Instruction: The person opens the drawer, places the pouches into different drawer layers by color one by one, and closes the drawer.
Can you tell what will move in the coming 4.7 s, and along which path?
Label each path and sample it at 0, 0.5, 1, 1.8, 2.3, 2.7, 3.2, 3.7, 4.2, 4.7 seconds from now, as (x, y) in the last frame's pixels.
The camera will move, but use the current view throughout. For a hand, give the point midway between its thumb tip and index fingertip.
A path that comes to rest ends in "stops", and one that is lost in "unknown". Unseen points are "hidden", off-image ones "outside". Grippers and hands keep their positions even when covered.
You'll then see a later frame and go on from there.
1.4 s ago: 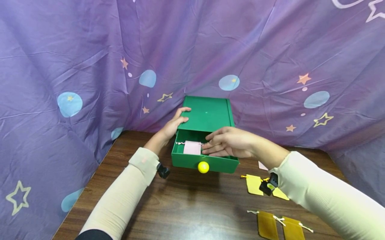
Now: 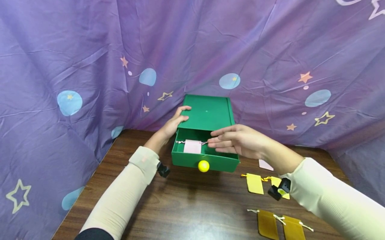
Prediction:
right hand: (220, 136) (225, 134) (233, 132) (243, 133) (250, 133) (255, 134) (260, 136) (265, 138) (268, 140) (273, 141)

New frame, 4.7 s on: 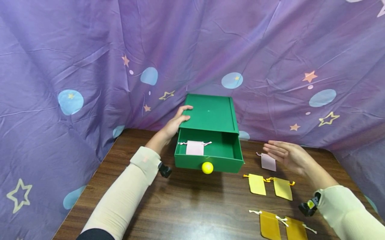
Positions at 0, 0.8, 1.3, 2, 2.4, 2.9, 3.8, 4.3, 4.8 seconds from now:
right hand: (276, 142) (283, 147) (285, 150) (280, 153) (279, 155) (274, 160) (275, 161) (272, 160) (273, 155)

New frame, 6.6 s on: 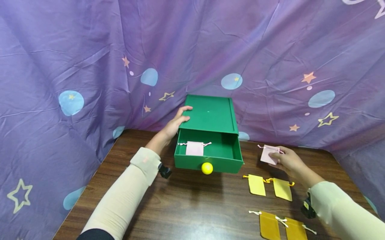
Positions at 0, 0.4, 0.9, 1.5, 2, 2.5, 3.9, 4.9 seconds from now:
pink drawstring pouch: (269, 155) (269, 154) (268, 153) (266, 152) (263, 150) (261, 147) (252, 142) (230, 145)
right hand: (271, 152) (270, 151) (270, 150) (269, 149) (267, 146) (265, 143) (257, 137) (239, 141)

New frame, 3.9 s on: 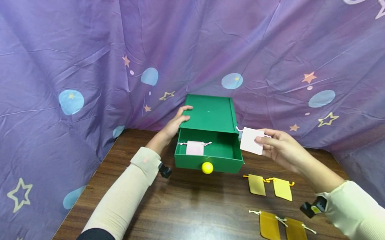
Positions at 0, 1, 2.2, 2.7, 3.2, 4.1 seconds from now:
pink drawstring pouch: (252, 141) (230, 145) (220, 148) (220, 148) (220, 149) (220, 152)
right hand: (257, 137) (239, 141) (224, 146) (225, 142) (229, 140) (232, 141)

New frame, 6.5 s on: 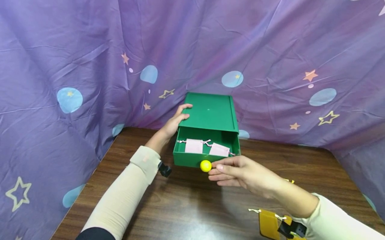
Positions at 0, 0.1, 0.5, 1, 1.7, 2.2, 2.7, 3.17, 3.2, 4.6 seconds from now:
right hand: (219, 166) (219, 166) (215, 167) (210, 164) (210, 164) (210, 162) (209, 160) (209, 159) (209, 158) (210, 155)

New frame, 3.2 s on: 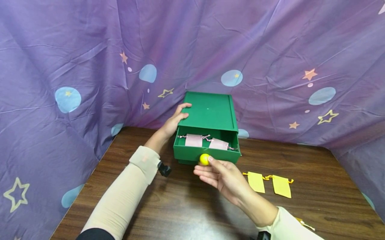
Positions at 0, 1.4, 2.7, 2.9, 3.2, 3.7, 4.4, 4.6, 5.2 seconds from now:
green drawer with yellow knob: (206, 147) (207, 145) (206, 141) (206, 141) (206, 140) (207, 139) stops
right hand: (209, 158) (210, 155) (210, 148) (210, 147) (210, 146) (210, 143) (211, 140) stops

